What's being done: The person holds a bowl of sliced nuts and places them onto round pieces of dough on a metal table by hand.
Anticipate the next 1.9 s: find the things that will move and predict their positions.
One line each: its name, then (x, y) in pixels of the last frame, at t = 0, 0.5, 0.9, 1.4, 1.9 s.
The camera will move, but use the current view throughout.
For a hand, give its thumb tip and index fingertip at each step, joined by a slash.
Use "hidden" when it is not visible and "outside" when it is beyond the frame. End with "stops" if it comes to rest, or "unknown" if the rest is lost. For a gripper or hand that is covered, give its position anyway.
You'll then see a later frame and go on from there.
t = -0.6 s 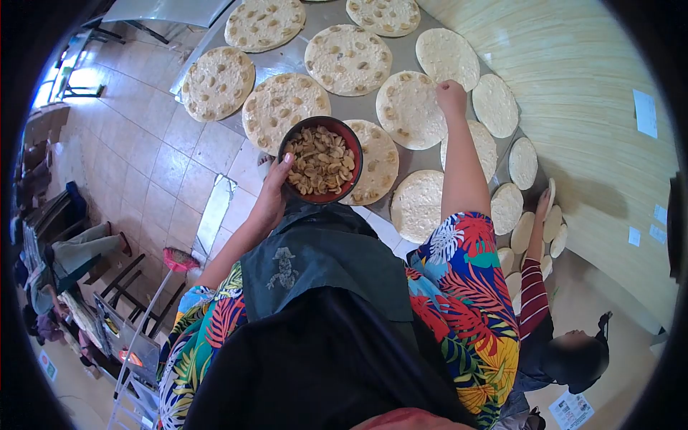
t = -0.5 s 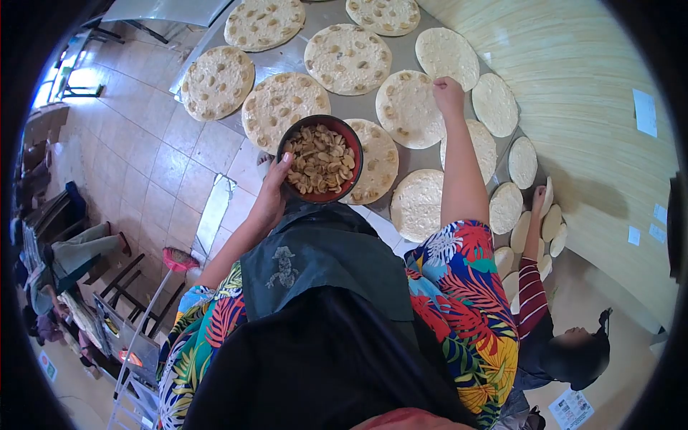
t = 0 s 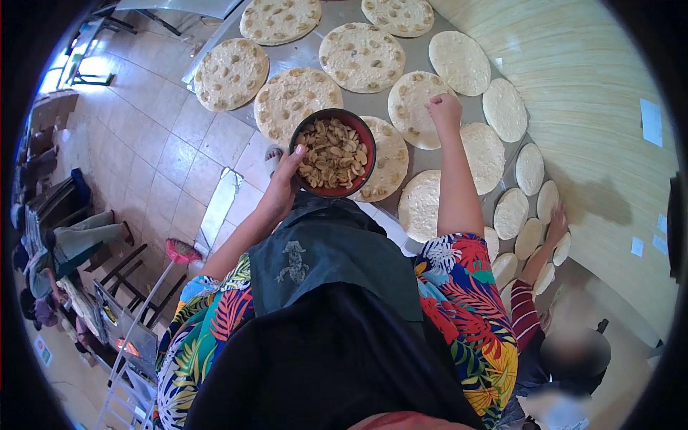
red and black bowl of sliced nuts: (332, 153) (334, 150) (348, 149) (348, 154) (340, 149)
pinch of sliced nuts: hidden hidden hidden (431, 134) (470, 113)
left hand: (299, 148)/(310, 144) (296, 141)/(317, 138) (319, 142)/(330, 141) (317, 145)/(331, 142) (306, 139)/(320, 138)
right hand: (432, 102)/(430, 102) (403, 104)/(403, 99) (364, 162)/(359, 152) (437, 137)/(432, 127) (474, 112)/(471, 111)

